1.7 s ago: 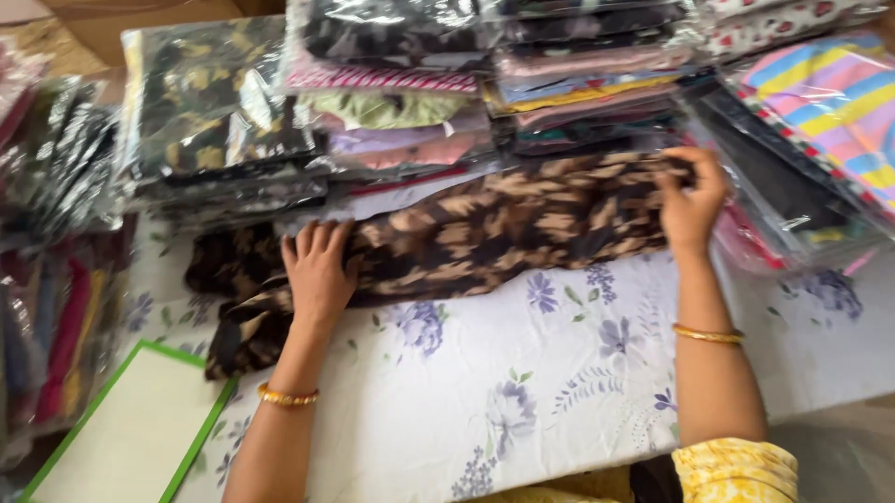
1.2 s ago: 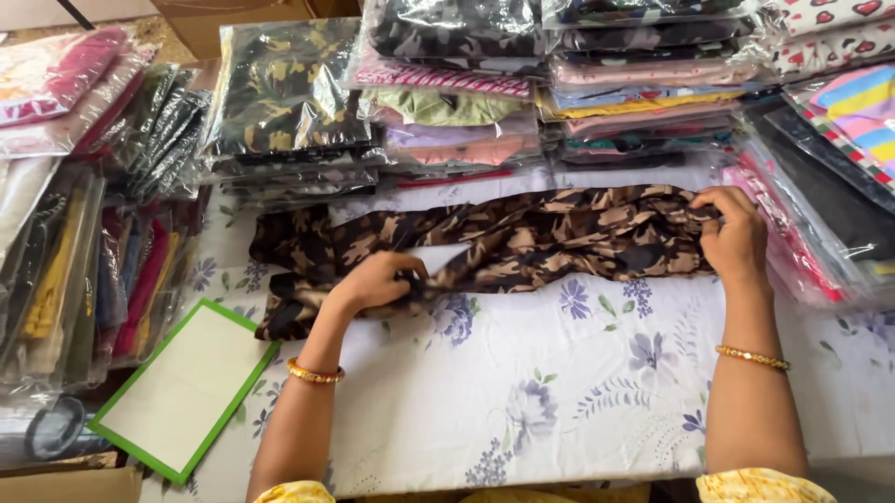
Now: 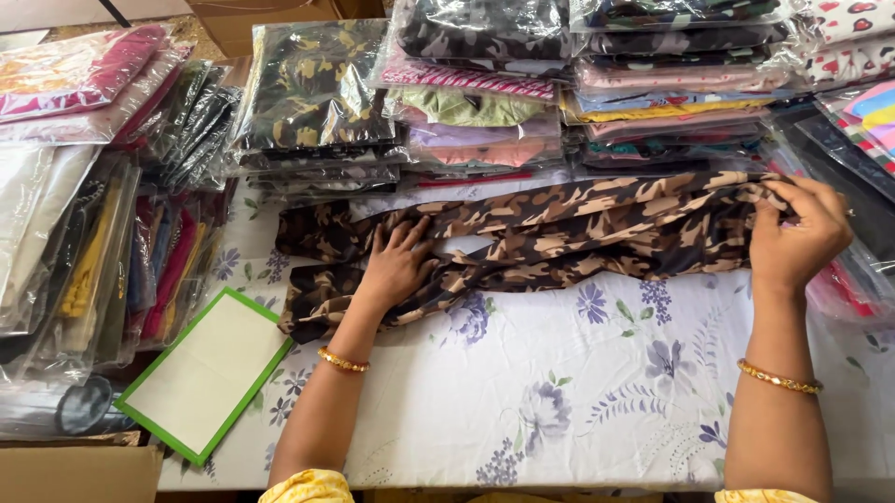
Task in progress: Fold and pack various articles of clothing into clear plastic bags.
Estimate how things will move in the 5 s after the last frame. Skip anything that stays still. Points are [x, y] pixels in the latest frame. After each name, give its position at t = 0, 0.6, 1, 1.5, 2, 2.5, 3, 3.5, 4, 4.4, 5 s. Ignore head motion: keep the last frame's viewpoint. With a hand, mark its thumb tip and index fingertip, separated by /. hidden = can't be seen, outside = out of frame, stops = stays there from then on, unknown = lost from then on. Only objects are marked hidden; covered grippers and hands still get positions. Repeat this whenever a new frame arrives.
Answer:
brown camouflage pants: [538, 238] [542, 242] [545, 233] [538, 292] [538, 229] [520, 277] [535, 284] [574, 282] [627, 287] [557, 285] [559, 286]
left hand: [434, 263]/[432, 243] [411, 251]/[412, 243] [361, 214]/[365, 193] [279, 206]/[277, 195] [326, 278]/[340, 264] [356, 318]/[371, 307] [324, 341]/[299, 323] [380, 261]/[352, 220] [455, 289]/[482, 259] [271, 319]/[223, 312] [264, 271]/[239, 243]
right hand: [764, 212]/[771, 194] [777, 211]/[782, 194] [797, 203]/[800, 189] [825, 211]/[842, 182] [782, 270]/[761, 271] [776, 302]/[765, 296] [575, 350]/[548, 314] [493, 376]/[472, 336] [501, 378]/[486, 337] [497, 379]/[474, 336] [500, 380]/[478, 337]

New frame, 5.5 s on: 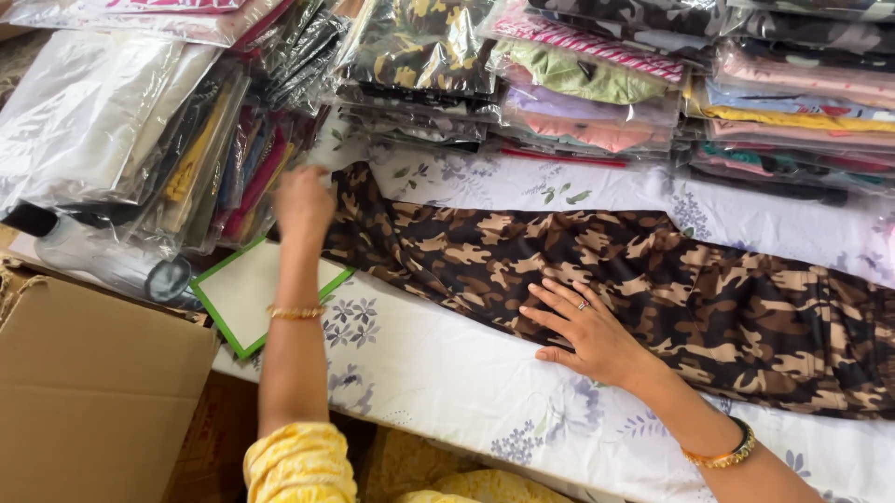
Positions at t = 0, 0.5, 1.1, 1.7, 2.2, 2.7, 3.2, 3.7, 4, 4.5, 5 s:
brown camouflage pants: [615, 279] [615, 279] [598, 276] [595, 278] [588, 274] [592, 270] [598, 268] [598, 279] [606, 281] [654, 294] [654, 286]
left hand: [322, 192]/[322, 172] [324, 166]/[337, 149] [322, 217]/[314, 192] [274, 196]/[278, 195] [301, 221]/[290, 216] [291, 187]/[290, 186] [301, 188]/[296, 172] [317, 200]/[285, 170] [359, 171]/[345, 122] [629, 258]/[652, 188] [509, 238]/[509, 197]
right hand: [536, 358]/[524, 311] [539, 361]/[527, 313] [535, 359]/[524, 311] [535, 358]/[525, 311] [532, 363]/[520, 317] [531, 362]/[519, 321] [532, 362]/[520, 320] [547, 336]/[544, 304] [600, 279]/[604, 253] [667, 241]/[668, 220] [778, 282]/[778, 240]

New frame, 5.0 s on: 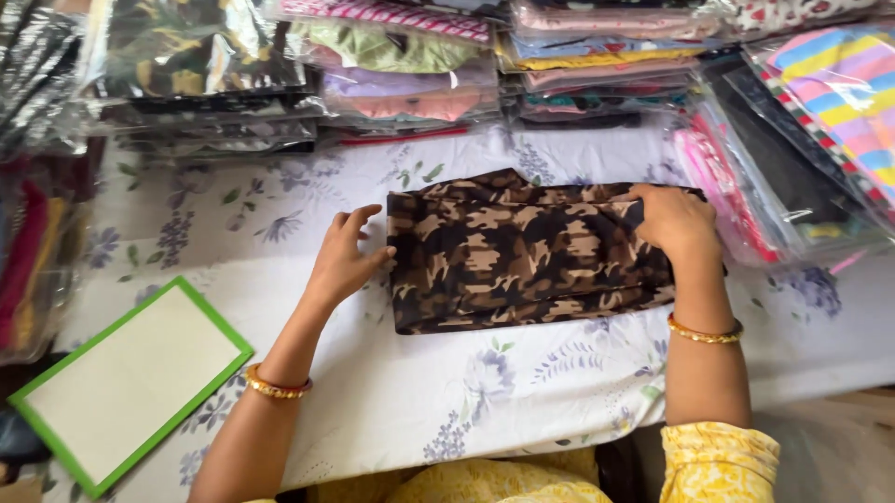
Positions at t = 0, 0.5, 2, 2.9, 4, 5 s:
brown camouflage pants: [538, 254] [547, 256] [544, 254] [604, 186] [513, 237] [519, 228]
left hand: [393, 253]/[380, 210] [406, 268]/[405, 218] [481, 244]/[489, 225] [443, 251]/[450, 238] [445, 244]/[447, 221] [454, 170]/[460, 146]
right hand: [632, 227]/[623, 190] [498, 267]/[489, 214] [587, 236]/[597, 173] [628, 165]/[662, 96] [562, 191]/[578, 164] [565, 175]/[575, 149]

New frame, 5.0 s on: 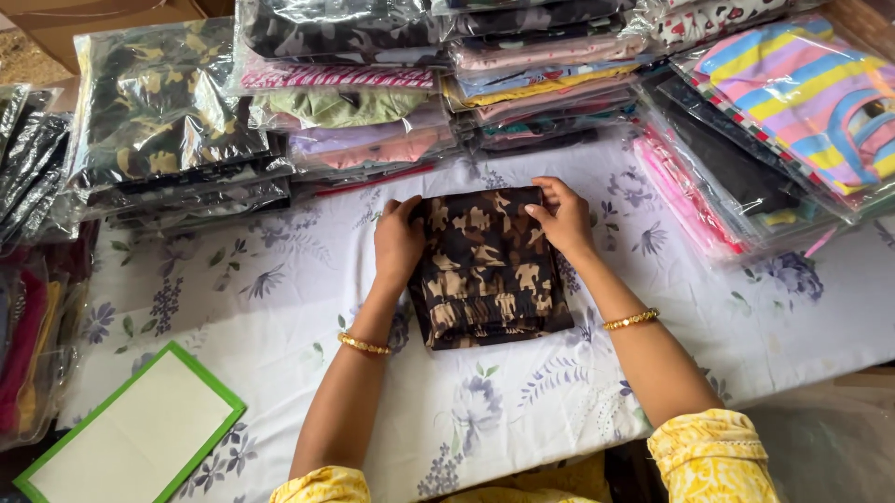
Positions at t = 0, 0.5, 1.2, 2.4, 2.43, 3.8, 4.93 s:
left hand: [417, 218]/[419, 194] [470, 244]/[465, 210] [477, 303]/[479, 259] [504, 293]/[495, 239] [504, 293]/[496, 239] [308, 260]/[319, 226] [231, 364]/[222, 315]
right hand: [527, 207]/[532, 181] [500, 243]/[498, 220] [530, 324]/[485, 295] [502, 278]/[499, 228] [502, 277]/[500, 226] [523, 236]/[536, 192] unknown

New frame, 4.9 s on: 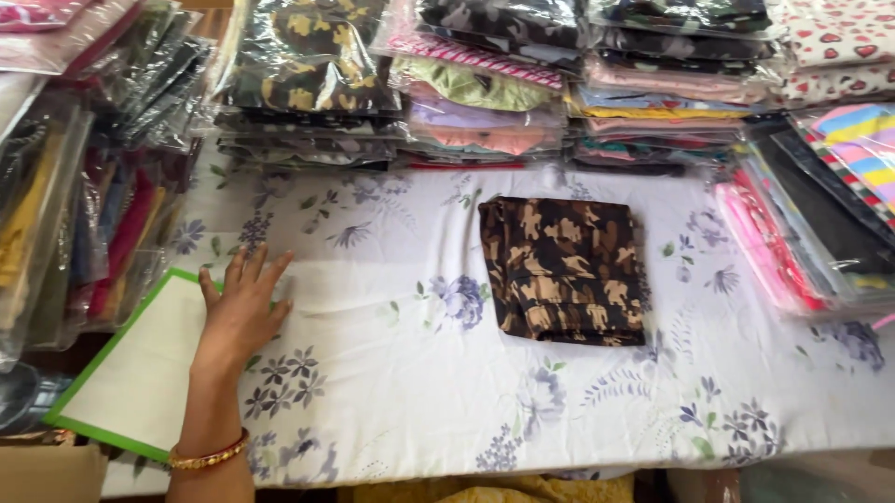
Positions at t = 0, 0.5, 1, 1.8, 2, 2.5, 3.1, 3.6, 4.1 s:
brown camouflage pants: [564, 270] [564, 270] [564, 270] [564, 270] [561, 264] [549, 261] [566, 262] [615, 262] [617, 249]
clear plastic bag: hidden hidden hidden [458, 308] [438, 323] [384, 280] [397, 289] [408, 287] [408, 282]
left hand: [287, 303]/[288, 255] [313, 297]/[309, 256] [317, 297]/[313, 256] [426, 330]/[429, 274] [446, 345]/[445, 280] [454, 273]/[436, 224] [461, 288]/[444, 239] [458, 289]/[443, 241] [462, 290]/[453, 242]

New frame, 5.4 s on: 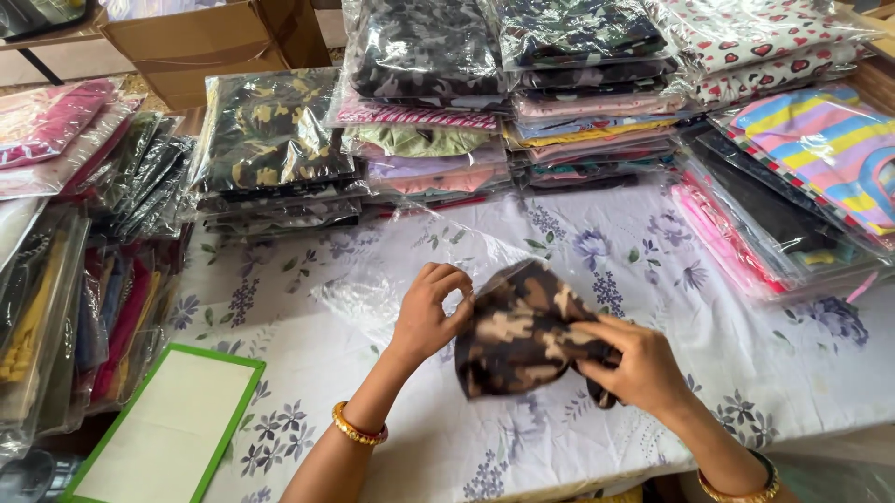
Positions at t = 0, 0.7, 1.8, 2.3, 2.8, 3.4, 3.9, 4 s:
brown camouflage pants: [529, 333] [512, 310] [528, 281] [500, 299] [493, 295] [464, 282] [454, 277] [454, 277]
clear plastic bag: [427, 286] [458, 275] [493, 262] [487, 295] [486, 303] [471, 296] [474, 300] [474, 303]
left hand: [470, 298]/[467, 293] [467, 311]/[470, 298] [474, 300]/[493, 281] [468, 311]/[489, 280] [534, 403]/[547, 377] [538, 453]/[548, 420] [500, 414]/[514, 358] [495, 420]/[518, 355]
right hand: [580, 364]/[577, 325] [551, 335]/[552, 303] [558, 310]/[566, 287] [529, 316]/[536, 277] [539, 353]/[525, 307] [507, 337]/[480, 296] [599, 310]/[584, 307] [602, 292]/[591, 283]

